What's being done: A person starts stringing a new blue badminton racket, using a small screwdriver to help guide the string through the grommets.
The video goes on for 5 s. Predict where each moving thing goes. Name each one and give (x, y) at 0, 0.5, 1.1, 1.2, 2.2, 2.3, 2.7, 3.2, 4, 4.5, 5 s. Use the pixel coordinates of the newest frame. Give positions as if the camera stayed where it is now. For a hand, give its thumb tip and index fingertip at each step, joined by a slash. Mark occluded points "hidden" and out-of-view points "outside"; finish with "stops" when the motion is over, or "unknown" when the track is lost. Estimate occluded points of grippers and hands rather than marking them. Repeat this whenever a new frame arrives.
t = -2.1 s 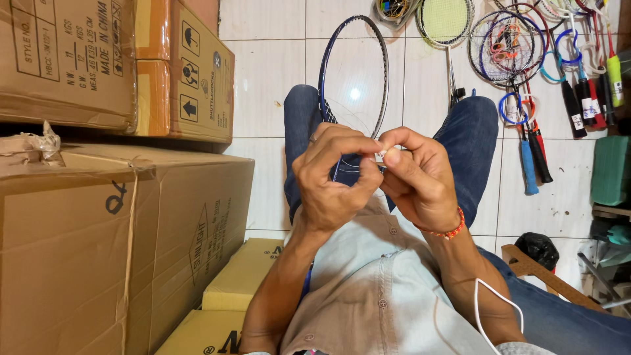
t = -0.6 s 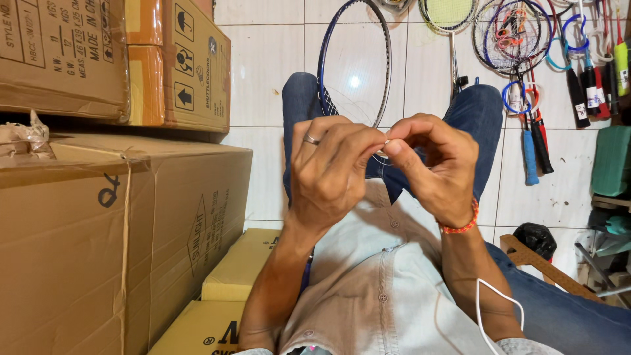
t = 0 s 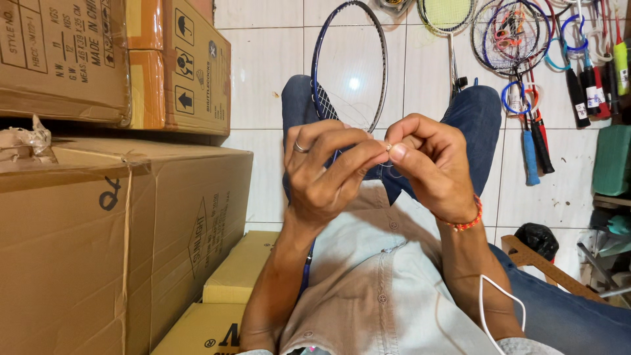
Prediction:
white racket string: (386, 154) (390, 145) (385, 147) (381, 146) (383, 148) (380, 148) (378, 150) (386, 139) (390, 138) (380, 149) (380, 157)
left hand: (385, 154)/(384, 148) (390, 153)/(385, 147) (371, 134)/(381, 137) (368, 131)/(378, 134) (377, 139)/(381, 137) (374, 140)/(380, 139) (379, 144)/(378, 139) (387, 146)/(381, 141) (384, 143)/(388, 136) (382, 140)/(389, 137) (376, 140)/(387, 129)
right hand: (393, 151)/(386, 147) (396, 147)/(390, 143) (393, 144)/(385, 136) (390, 144)/(380, 136) (387, 141)/(387, 136) (386, 140)/(384, 137) (383, 145)/(382, 146) (395, 137)/(386, 138) (397, 144)/(392, 140) (390, 145)/(391, 140) (382, 141)/(381, 141)

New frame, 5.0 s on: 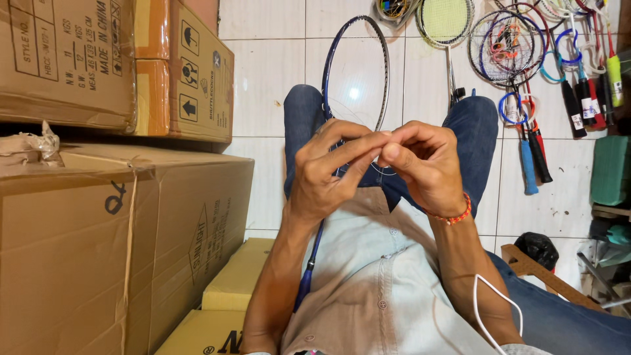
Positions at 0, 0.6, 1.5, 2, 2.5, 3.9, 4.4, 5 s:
blue badminton racket: (354, 93) (354, 93) (354, 93) (354, 93) (352, 99) (241, 60) (290, 62) (303, 65)
white racket string: (381, 164) (360, 155) (377, 156) (367, 155) (374, 165) (348, 115) (362, 135) (376, 131)
left hand: (377, 146)/(388, 136) (346, 130)/(360, 129) (376, 136)/(381, 128) (350, 128)/(354, 133) (351, 134)/(317, 127) (302, 118)/(317, 107) (340, 136)/(348, 126) (344, 133)/(355, 123)
right hand: (383, 147)/(382, 148) (370, 148)/(365, 142) (386, 138)/(384, 129) (376, 151)/(374, 149) (422, 103)/(416, 67) (376, 122)/(373, 134) (374, 133)/(363, 125) (427, 120)/(406, 131)

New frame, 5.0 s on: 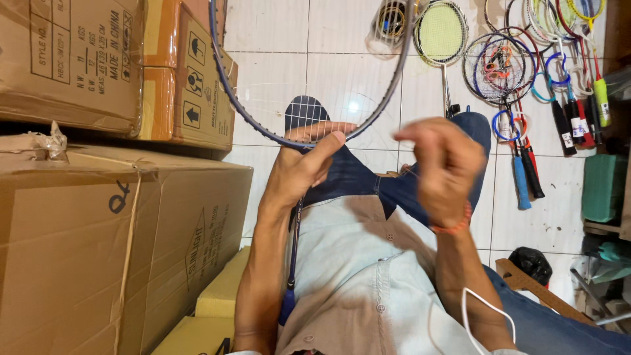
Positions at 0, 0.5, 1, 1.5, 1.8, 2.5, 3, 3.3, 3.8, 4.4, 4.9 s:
blue badminton racket: (309, 74) (318, 75) (319, 83) (316, 93) (307, 90) (323, 72) (297, 63) (294, 68) (310, 66) (333, 79) (329, 77)
white racket string: (375, 136) (365, 147) (370, 150) (370, 161) (366, 160) (361, 152) (363, 149) (336, 181) (350, 176) (366, 151) (364, 147)
left hand: (345, 137)/(355, 129) (355, 141)/(361, 131) (365, 154)/(368, 130) (365, 165)/(365, 139) (358, 159)/(362, 135) (347, 144)/(360, 131) (336, 136)/(343, 131) (334, 147)/(348, 139) (346, 152)/(355, 140) (365, 158)/(360, 171) (368, 161)/(361, 161)
right hand: (421, 126)/(402, 136) (379, 138)/(392, 176) (378, 149)/(391, 181) (380, 151)/(383, 180) (375, 149)/(373, 176) (353, 153)/(342, 162) (373, 161)/(367, 163) (439, 120)/(421, 108) (365, 143)/(382, 172) (364, 144)/(366, 159) (365, 141)/(367, 154)

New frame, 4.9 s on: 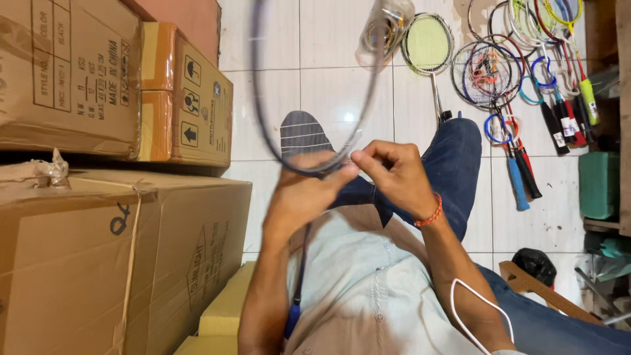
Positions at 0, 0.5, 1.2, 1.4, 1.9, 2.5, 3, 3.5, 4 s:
blue badminton racket: (315, 97) (310, 92) (213, 89) (259, 93) (274, 87) (340, 84) (338, 86) (334, 88) (343, 91)
white racket string: (353, 160) (356, 159) (313, 147) (348, 156) (353, 155) (363, 156) (363, 157) (368, 160) (386, 197)
left hand: (357, 174)/(351, 174) (362, 165)/(351, 170) (271, 150)/(272, 163) (323, 153)/(310, 136) (336, 151)/(322, 135) (343, 153)/(332, 143) (360, 165)/(354, 172) (361, 161)/(349, 168) (368, 166)/(357, 170)
right hand: (354, 155)/(356, 167) (358, 158)/(361, 167) (503, 107)/(490, 123) (372, 144)/(371, 154) (374, 144)/(372, 150) (365, 152)/(361, 161) (364, 148)/(362, 158) (369, 151)/(368, 160) (379, 151)/(378, 162)

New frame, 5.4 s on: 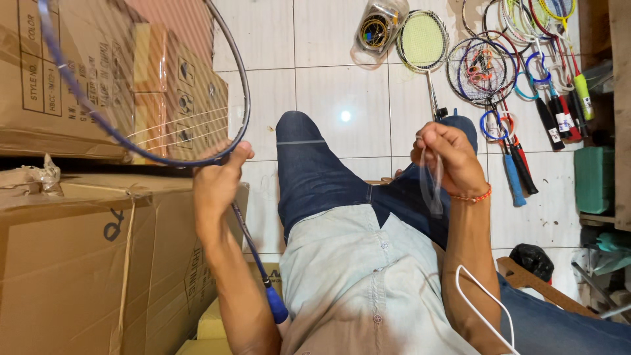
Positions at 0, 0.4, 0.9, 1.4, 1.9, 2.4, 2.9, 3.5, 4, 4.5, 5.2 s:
blue badminton racket: (158, 89) (340, 91) (198, 92) (213, 96) (194, 89) (204, 79) (223, 76) (264, 78) (288, 81) (294, 75) (290, 107)
white racket string: (429, 177) (379, 198) (303, 174) (310, 168) (288, 166) (302, 144) (322, 150) (321, 180) (365, 154) (343, 169) (357, 194)
left hand: (248, 149)/(251, 157) (365, 160)/(361, 164) (279, 152)/(280, 165) (292, 153)/(291, 161) (265, 143)/(266, 143) (278, 137)/(287, 149) (297, 146)/(300, 160) (320, 147)/(318, 169) (332, 146)/(331, 141) (339, 161)/(364, 160) (331, 211)/(345, 202)
right hand: (425, 132)/(417, 144) (369, 164)/(370, 173) (459, 107)/(448, 115) (424, 116)/(427, 93) (471, 112)/(455, 122) (512, 107)/(500, 124) (474, 117)/(460, 129) (450, 135)/(440, 128) (430, 125)/(426, 118) (358, 178)/(375, 202) (395, 171)/(390, 167)

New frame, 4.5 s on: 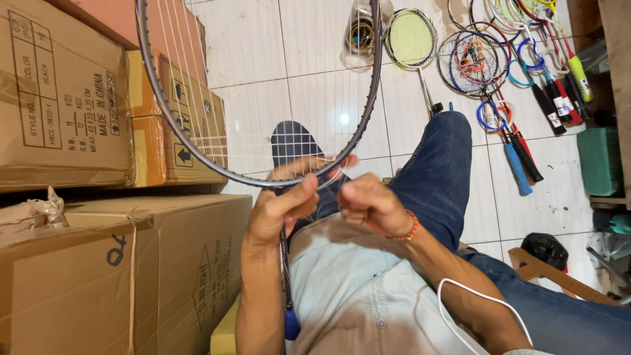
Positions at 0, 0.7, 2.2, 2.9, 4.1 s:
blue badminton racket: (266, 99) (271, 126) (294, 127) (316, 126) (354, 183)
white racket string: (335, 177) (347, 201) (341, 214) (341, 216) (344, 206)
left hand: (318, 176)/(345, 172) (320, 224)/(334, 213) (332, 214)/(345, 204) (337, 226)/(352, 220) (336, 264)/(333, 272)
right hand: (347, 187)/(366, 209) (378, 178)/(372, 175) (364, 170)/(367, 142) (373, 171)/(371, 140) (420, 148)/(425, 125)

